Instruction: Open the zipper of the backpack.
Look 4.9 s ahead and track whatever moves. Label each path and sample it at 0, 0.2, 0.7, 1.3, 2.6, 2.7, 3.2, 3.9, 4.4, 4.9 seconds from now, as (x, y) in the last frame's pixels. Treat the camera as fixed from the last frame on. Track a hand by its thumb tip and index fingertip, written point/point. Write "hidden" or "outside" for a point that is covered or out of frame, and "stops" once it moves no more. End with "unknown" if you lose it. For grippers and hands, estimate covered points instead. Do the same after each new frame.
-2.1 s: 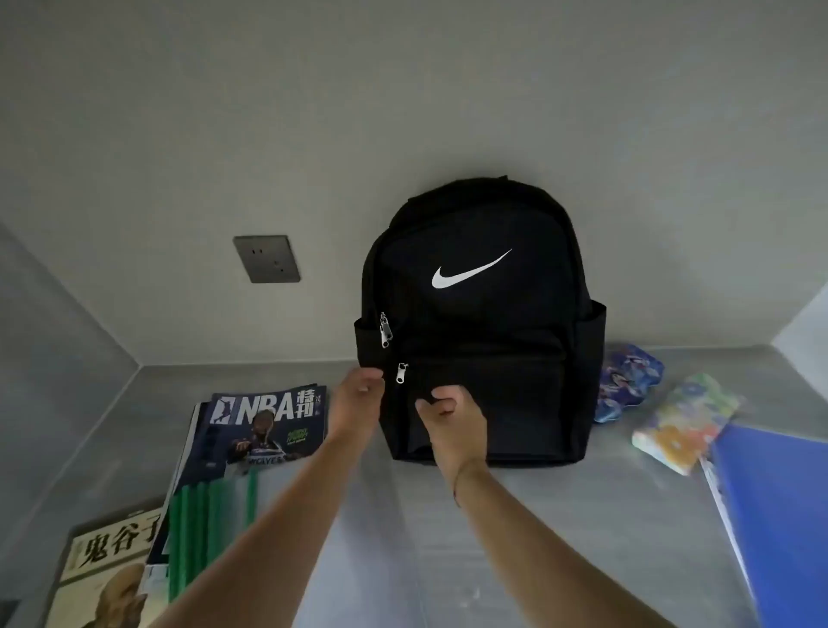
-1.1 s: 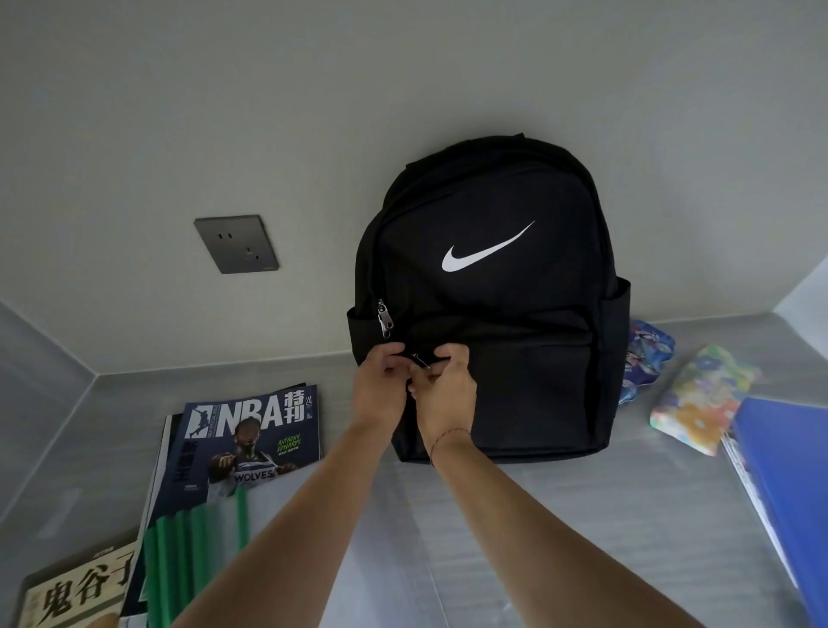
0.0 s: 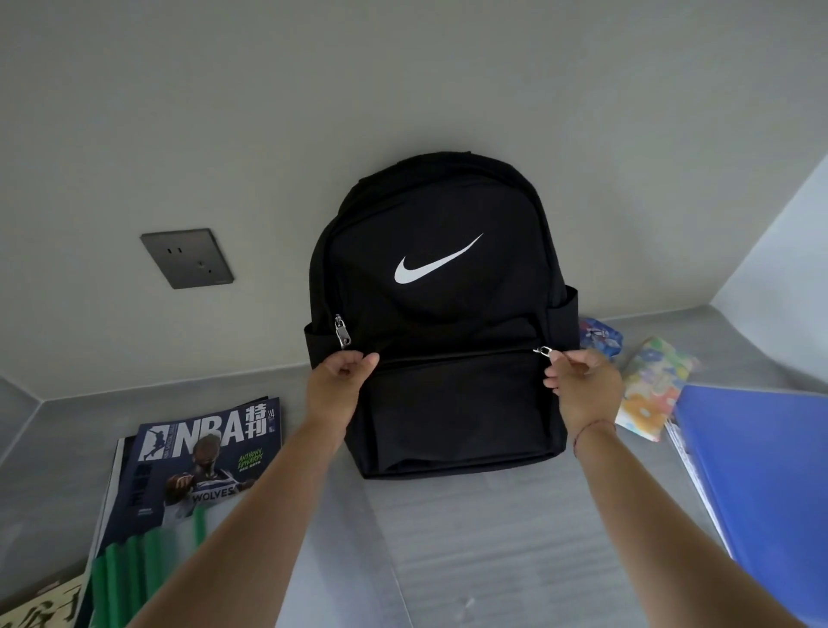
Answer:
black Nike backpack: (444, 317) (443, 323) (456, 339) (507, 375) (513, 421) (510, 421) (523, 439) (568, 394) (496, 480) (534, 527)
left hand: (376, 353)/(370, 359) (341, 312)/(287, 300) (371, 245)/(373, 266) (408, 324)/(397, 366) (379, 296)/(360, 305) (406, 297)/(376, 274) (573, 219)/(535, 210) (416, 160)/(419, 194) (351, 423)/(294, 455) (435, 546)/(421, 560)
right hand: (560, 353)/(556, 357) (551, 339)/(566, 340) (396, 369)/(410, 356) (406, 366)/(401, 386) (649, 214)/(639, 224) (634, 226)/(626, 234) (661, 316)/(653, 322) (611, 434)/(629, 466) (563, 500)/(568, 491) (608, 485)/(617, 482)

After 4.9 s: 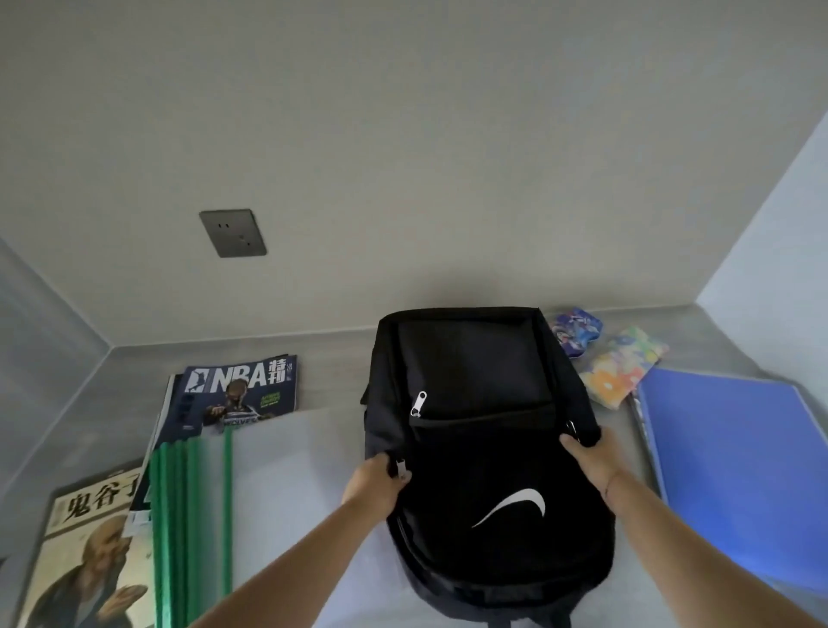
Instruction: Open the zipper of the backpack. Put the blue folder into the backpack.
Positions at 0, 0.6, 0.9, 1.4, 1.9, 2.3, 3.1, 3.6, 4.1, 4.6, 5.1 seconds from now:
black Nike backpack: (485, 453) (491, 456) (495, 460) (492, 431) (483, 439) (483, 454) (456, 419) stops
blue folder: (737, 466) (737, 466) (737, 466) (737, 466) (737, 466) (737, 466) (737, 466) (719, 473) (719, 488) (653, 473) (552, 554)
left hand: (408, 468)/(396, 477) (490, 606)/(486, 524) (463, 461)/(458, 470) (420, 345)/(405, 368) (403, 367)/(391, 379) (379, 390)/(379, 424) (540, 397)/(532, 379) (685, 450)/(682, 442) (674, 457)/(650, 455) (601, 428)/(589, 424) (428, 459)/(443, 444)
right hand: (559, 435)/(571, 437) (541, 563)/(532, 537) (575, 429)/(583, 441) (551, 356)/(563, 374) (546, 362)/(554, 372) (562, 396)/(585, 419) (701, 425)/(715, 419) (809, 479)/outside (826, 478)/(803, 474) (768, 483)/(738, 455) (625, 541)/(605, 515)

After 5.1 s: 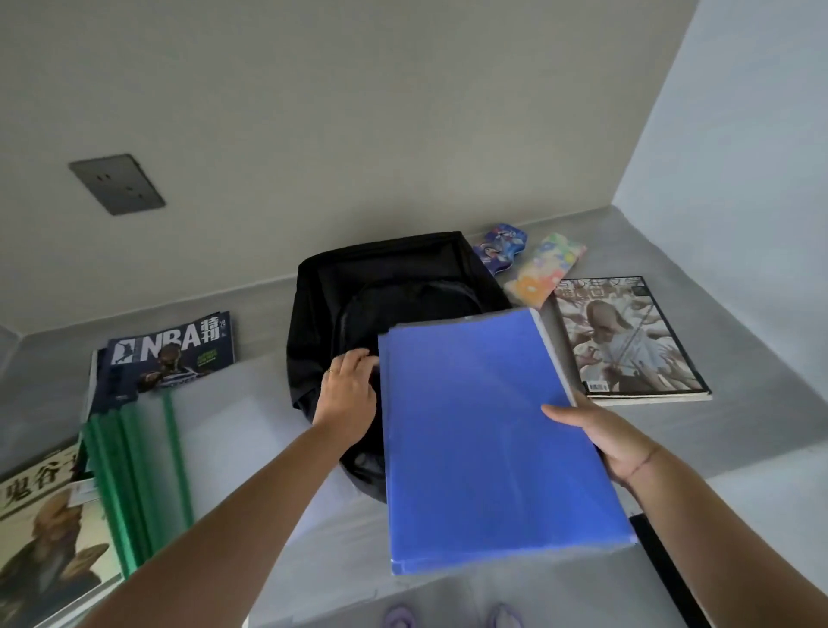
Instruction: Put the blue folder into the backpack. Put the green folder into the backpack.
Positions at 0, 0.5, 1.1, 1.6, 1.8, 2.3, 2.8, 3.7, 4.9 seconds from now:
black Nike backpack: (375, 337) (408, 342) (408, 323) (409, 332) (414, 332) (414, 352) (415, 358) (428, 350) (428, 350)
blue folder: (489, 440) (498, 524) (455, 453) (440, 445) (441, 457) (419, 399) (414, 403) (404, 407) (404, 407)
translucent folders with green spines: (213, 460) (213, 460) (213, 460) (213, 460) (213, 460) (213, 460) (213, 460) (213, 460) (184, 420)
left hand: (363, 378)/(378, 363) (384, 384)/(394, 336) (408, 344)/(398, 341) (413, 357)/(410, 344) (425, 363)/(419, 346) (420, 352)/(418, 348) (429, 362)/(428, 360) (220, 362)/(211, 352) (147, 453)/(116, 443)
right hand: (539, 410)/(524, 394) (544, 474)/(522, 448) (507, 413)/(500, 426) (500, 420)/(517, 435) (513, 447)/(524, 458) (475, 364)/(492, 382) (469, 395)/(474, 400) (289, 359)/(283, 358) (228, 394)/(274, 352)

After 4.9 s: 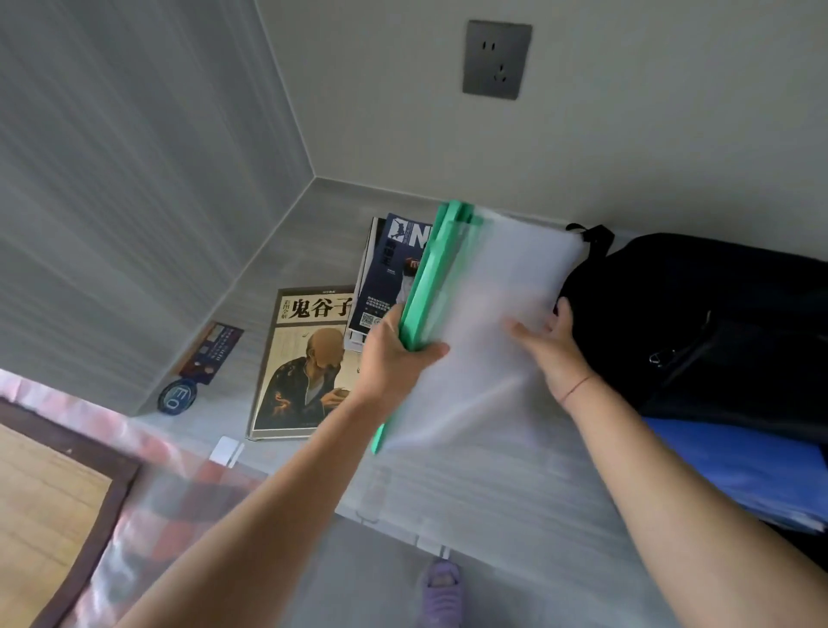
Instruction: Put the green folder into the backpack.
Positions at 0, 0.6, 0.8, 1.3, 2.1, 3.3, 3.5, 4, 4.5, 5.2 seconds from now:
black Nike backpack: (718, 375) (718, 375) (718, 375) (718, 375) (701, 366) (737, 363) (736, 363) (736, 367) (726, 380) (710, 405)
translucent folders with green spines: (472, 330) (502, 310) (505, 306) (757, 382) outside (779, 574) (769, 555) (726, 544) (728, 495) (735, 458)
left hand: (449, 348)/(429, 324) (445, 344)/(433, 311) (452, 324)/(437, 314) (671, 331)/(646, 320) (672, 376)/(695, 362) (771, 364)/(759, 353) (765, 370)/(753, 357) (759, 381)/(748, 369) (750, 383)/(736, 370) (756, 390)/(746, 370)
right hand: (506, 323)/(552, 301) (561, 342)/(549, 303) (539, 336)/(538, 315) (813, 378)/(806, 362) outside outside/(821, 555) outside/(805, 514) (816, 521)/(783, 528) (827, 551)/outside (719, 532)/(737, 468)

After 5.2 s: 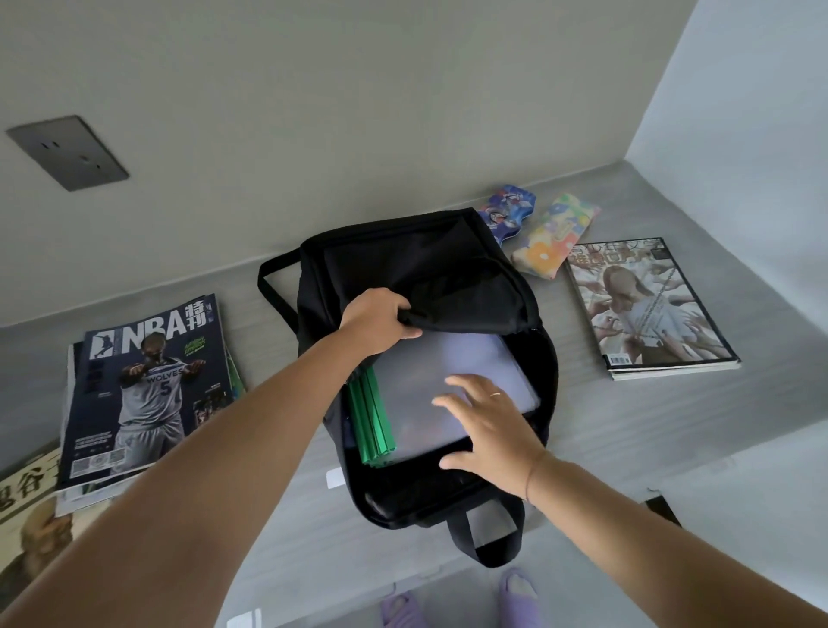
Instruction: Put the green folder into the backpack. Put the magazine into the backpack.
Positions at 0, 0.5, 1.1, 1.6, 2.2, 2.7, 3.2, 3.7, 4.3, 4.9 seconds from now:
black Nike backpack: (424, 350) (427, 351) (413, 359) (418, 332) (418, 332) (418, 332) (418, 332) (418, 332) (418, 332) (404, 328)
translucent folders with green spines: (433, 388) (427, 382) (448, 402) (396, 406) stops
NBA magazine stack: (149, 395) (149, 395) (149, 395) (149, 395) (149, 396) (151, 385) (130, 323) (159, 345) (290, 337) (532, 469)
left hand: (422, 329)/(416, 316) (417, 331)/(412, 320) (486, 350)/(484, 301) (363, 306)/(353, 280) (53, 440)/(58, 450) (115, 398)/(106, 395) (96, 397)/(73, 367) (134, 387)/(117, 368) (185, 312)/(234, 327) (400, 319)/(393, 318)
right hand: (440, 455)/(436, 396) (429, 437)/(426, 436) (494, 376)/(486, 366) (404, 329)/(396, 321) (198, 372)/(204, 379) (188, 380)/(183, 382) (172, 312)/(152, 285) (212, 362)/(206, 336) (359, 317)/(342, 295) (592, 455)/(565, 439)

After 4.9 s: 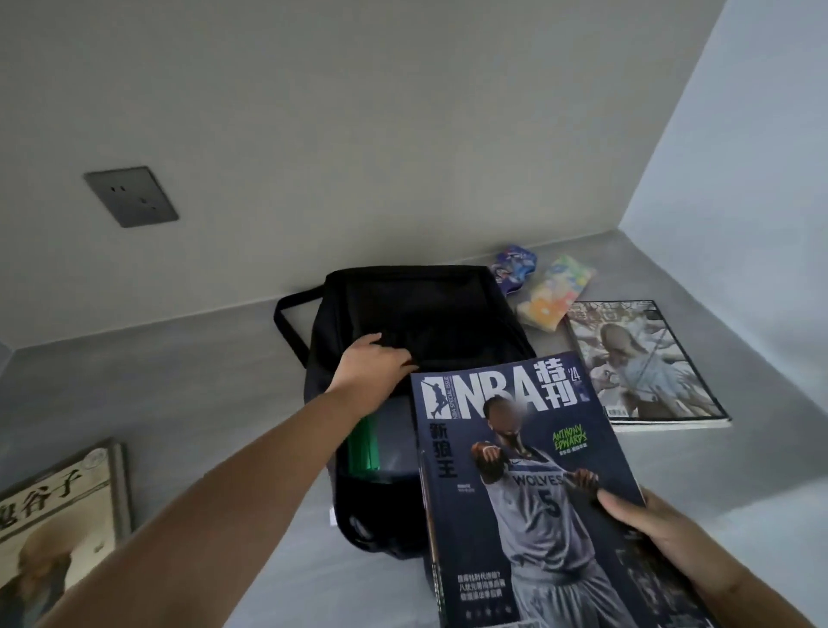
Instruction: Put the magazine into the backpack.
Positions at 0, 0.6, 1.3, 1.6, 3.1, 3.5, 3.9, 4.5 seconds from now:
black Nike backpack: (414, 369) (429, 363) (433, 383) (426, 384) (437, 345) (437, 345) (437, 345) (433, 369)
NBA magazine stack: (537, 505) (454, 437) (423, 386) (437, 381) (528, 356) stops
magazine stack with woman on cover: (640, 363) (640, 363) (640, 363) (640, 363) (643, 323) (634, 330) (585, 374) (463, 502)
left hand: (413, 359)/(406, 358) (402, 312)/(379, 339) (407, 322)/(386, 347) (425, 352)/(414, 336) (652, 327)/(629, 307) (654, 327)/(630, 321) (559, 310)/(550, 336) (412, 305)/(395, 322)
right hand: (593, 497)/(567, 482) (494, 426)/(484, 440) (465, 401)/(472, 375) (481, 386)/(488, 391) (706, 357)/(704, 330) (682, 344)/(679, 339) (653, 356)/(633, 363) (512, 482)/(505, 488)

